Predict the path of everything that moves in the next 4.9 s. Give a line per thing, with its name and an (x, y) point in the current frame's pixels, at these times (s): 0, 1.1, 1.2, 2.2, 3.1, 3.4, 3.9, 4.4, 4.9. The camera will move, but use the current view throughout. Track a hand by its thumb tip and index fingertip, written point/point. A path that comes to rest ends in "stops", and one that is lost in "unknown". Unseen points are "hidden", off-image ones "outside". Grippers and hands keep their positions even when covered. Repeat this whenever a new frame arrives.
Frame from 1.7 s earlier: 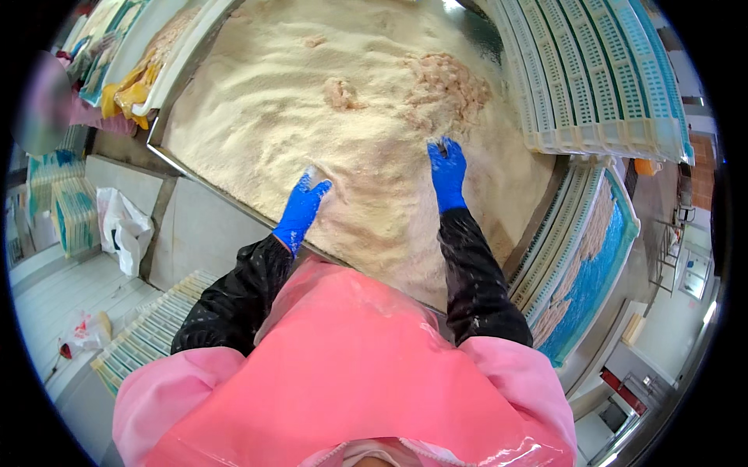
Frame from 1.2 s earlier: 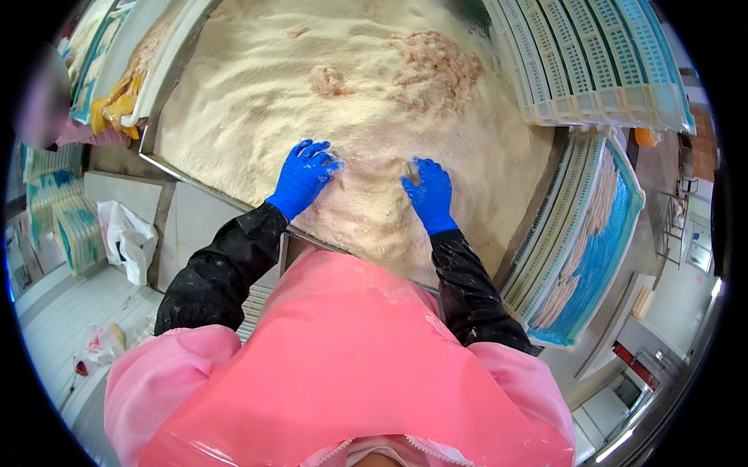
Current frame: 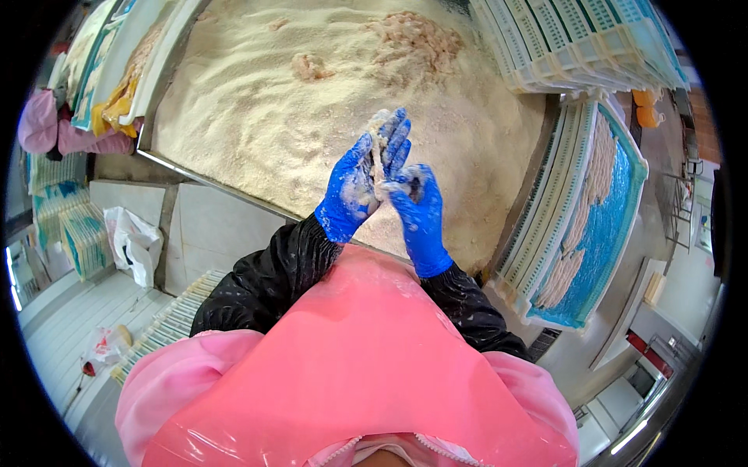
breaded chicken strip: (378, 161) (514, 271) (525, 274) (599, 221) hidden hidden hidden hidden hidden
breaded chicken strip: hidden hidden hidden hidden hidden hidden (318, 77) (357, 168) (384, 174)
left hand: (367, 133)/(385, 112) (549, 227)/(547, 186) (556, 233)/(553, 192) (340, 177)/(330, 148) (349, 186)/(347, 159) (318, 164)/(320, 150) (322, 161)/(329, 149) (312, 154)/(307, 136) (333, 156)/(346, 148)
right hand: (398, 187)/(404, 179) (557, 242)/(548, 210) (565, 246)/(557, 214) (608, 225)/(606, 212) (474, 159)/(473, 140) (340, 125)/(337, 108) (331, 92)/(336, 83) (377, 195)/(384, 193) (374, 161)/(388, 135)

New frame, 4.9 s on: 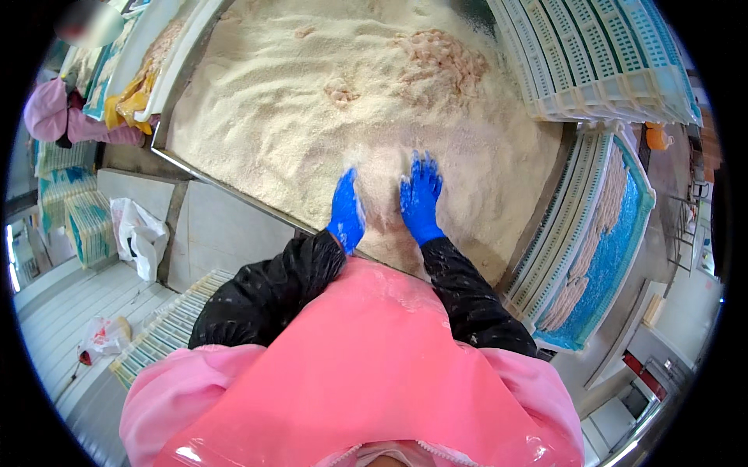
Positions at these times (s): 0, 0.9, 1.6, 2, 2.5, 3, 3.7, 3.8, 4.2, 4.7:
breaded chicken strip: (406, 194) (464, 216) hidden hidden hidden hidden hidden hidden hidden hidden
breaded chicken strip: hidden hidden hidden hidden hidden (344, 99) (377, 165) (378, 165) stops
left hand: (355, 170)/(368, 163) (391, 182)/(413, 201) (380, 172)/(395, 191) (388, 176)/(403, 194) (373, 189)/(385, 195) (375, 190)/(391, 199) (363, 198)/(374, 204) (364, 195)/(375, 202) (358, 191)/(367, 192) (362, 163)/(358, 145)
right hand: (395, 178)/(410, 153) (479, 223)/(469, 215) (621, 195)/(620, 197) (618, 168)/(617, 159) (360, 135)/(362, 118) (356, 112)/(366, 108) (390, 164)/(395, 158) (383, 160)/(387, 151) (410, 172)/(408, 163) (436, 210)/(428, 189)

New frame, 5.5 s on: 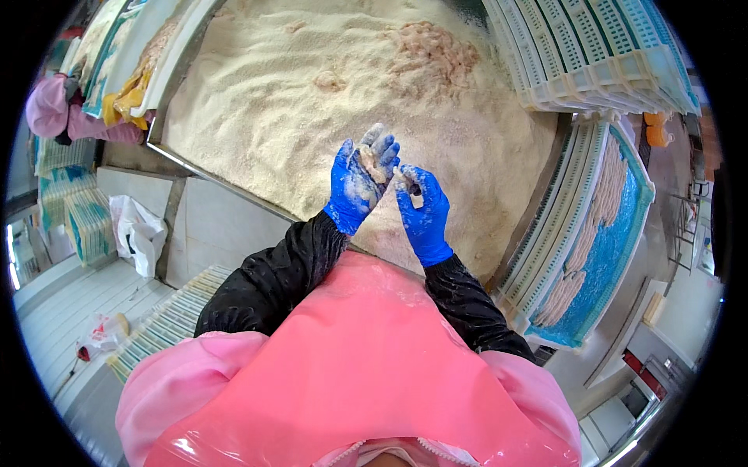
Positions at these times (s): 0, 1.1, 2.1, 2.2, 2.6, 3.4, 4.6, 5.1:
breaded chicken strip: (373, 165) (331, 182) (301, 148) (301, 147) (300, 149) (295, 148) (301, 152) (303, 155)
short raw chicken strip: hidden hidden (330, 86) (327, 87) (343, 105) hidden (352, 142) (352, 142)
long raw chicken strip: hidden hidden hidden hidden hidden hidden (303, 70) (306, 91)
left hand: (347, 141)/(379, 127) (314, 158)/(330, 152) (290, 133)/(313, 125) (291, 132)/(313, 125) (289, 134)/(312, 126) (285, 138)/(303, 127) (294, 134)/(320, 132) (303, 134)/(332, 136)
right hand: (398, 185)/(404, 172) (349, 125)/(353, 101) (341, 94)/(340, 82) (337, 91)/(334, 79) (352, 120)/(352, 122) (356, 163)/(366, 149) (305, 100)/(309, 93) (327, 73)/(338, 65)

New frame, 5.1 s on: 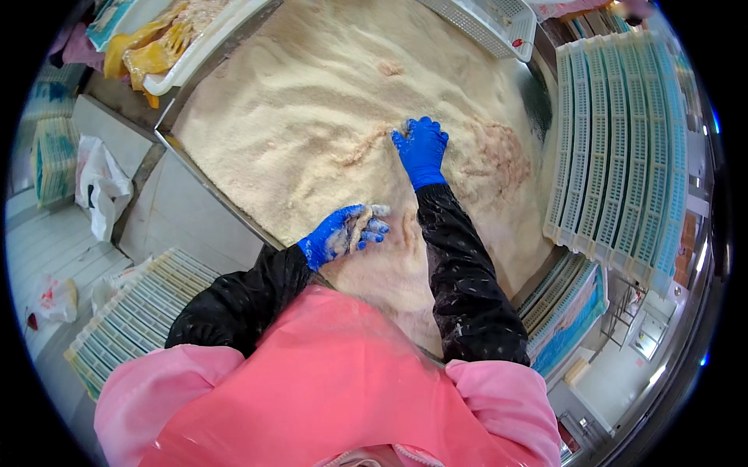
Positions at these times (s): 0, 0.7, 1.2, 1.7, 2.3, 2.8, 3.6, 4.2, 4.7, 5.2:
breaded chicken strip: (358, 229) (360, 227) (360, 225) (362, 236) (360, 235) (362, 243) (361, 231) (359, 228) (357, 223) (418, 252)
small raw chicken strip: (389, 69) (405, 74) (420, 150) (395, 175) stops
thin raw chicken strip: hidden hidden hidden hidden (459, 159) (425, 204) (421, 257) (421, 257) (421, 257) hidden
raw chicken piece: hidden hidden hidden hidden hidden hidden (470, 210) (461, 241) (446, 240) (458, 270)
left hand: (364, 206)/(387, 213) (366, 205)/(389, 212) (362, 203)/(386, 208) (374, 215)/(394, 224) (370, 214)/(390, 223) (372, 225)/(388, 242) (363, 214)/(384, 224) (360, 211)/(382, 219) (357, 207)/(379, 213) (425, 260)/(426, 258)
right hand: (397, 132)/(410, 128) (414, 81)/(415, 75) (425, 162)/(422, 148) (429, 167)/(430, 154) (443, 155)/(446, 151) (419, 211)/(429, 196) (466, 214)/(474, 209) (453, 272)/(451, 265) (447, 248)/(456, 243) (464, 279)/(457, 276)

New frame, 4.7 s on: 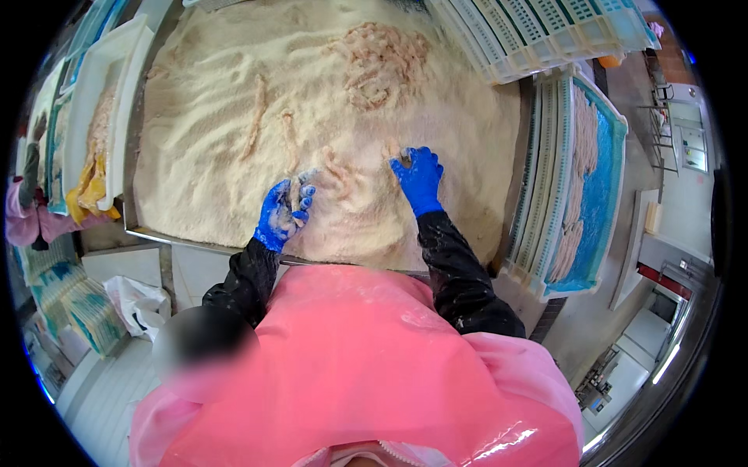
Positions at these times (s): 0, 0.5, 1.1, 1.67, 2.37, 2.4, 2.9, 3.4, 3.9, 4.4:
breaded chicken strip: (294, 195) (356, 182) hidden hidden (382, 213) (382, 214) (464, 219) (537, 224) (590, 229) (596, 231)
raw chicken piece: (396, 156) (422, 175) (428, 190) (433, 181) (416, 179) (416, 181) (416, 181) hidden hidden hidden
left hand: (284, 183)/(308, 175) (364, 185)/(372, 183) (427, 197)/(426, 186) (415, 191)/(413, 179) (368, 190)/(392, 180) (369, 190)/(393, 179) (426, 191)/(432, 167) (481, 225)/(489, 203) (542, 237)/(532, 202) (403, 211)/(393, 187)
right hand: (404, 163)/(411, 153) (436, 180)/(429, 182) (431, 198)/(433, 184) (450, 186)/(454, 175) (424, 196)/(426, 189) (428, 199)/(428, 191) (433, 219)/(440, 179) (503, 238)/(510, 200) (606, 230)/(597, 206) (598, 226)/(589, 205)

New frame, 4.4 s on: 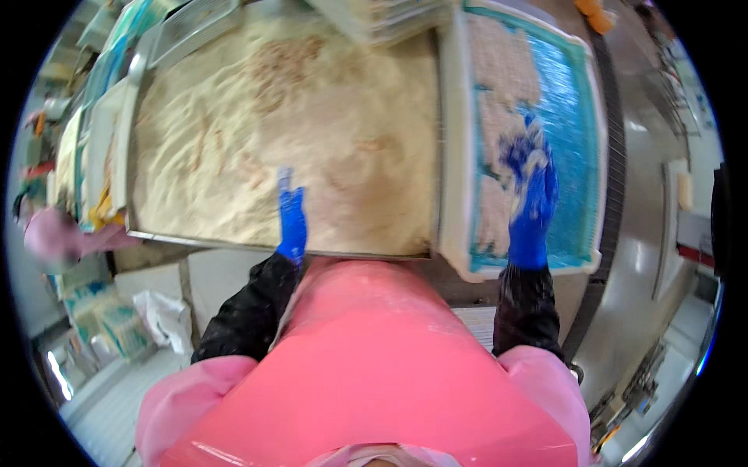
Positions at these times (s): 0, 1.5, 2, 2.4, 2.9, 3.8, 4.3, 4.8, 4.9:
breaded chicken strip: (532, 166) hidden (314, 174) (284, 180) (271, 178) (257, 183) (268, 185) hidden hidden
raw chicken strip: hidden hidden hidden hidden (329, 94) (317, 143) (319, 144) (333, 160) (336, 163)
left hand: (305, 190)/(294, 170) (307, 142)/(332, 139) (305, 162)/(322, 162) (295, 180)/(298, 169) (278, 178)/(283, 167) (247, 167)/(261, 158) (258, 166)/(276, 157) (280, 171)/(291, 164) (292, 170)/(303, 166)
right hand: (528, 156)/(511, 133) (319, 172)/(323, 152) (346, 137)/(346, 121) (321, 137)/(314, 126) (324, 104)/(333, 98) (338, 158)/(339, 150) (317, 125)/(320, 119) (347, 137)/(344, 128) (348, 149)/(348, 134)

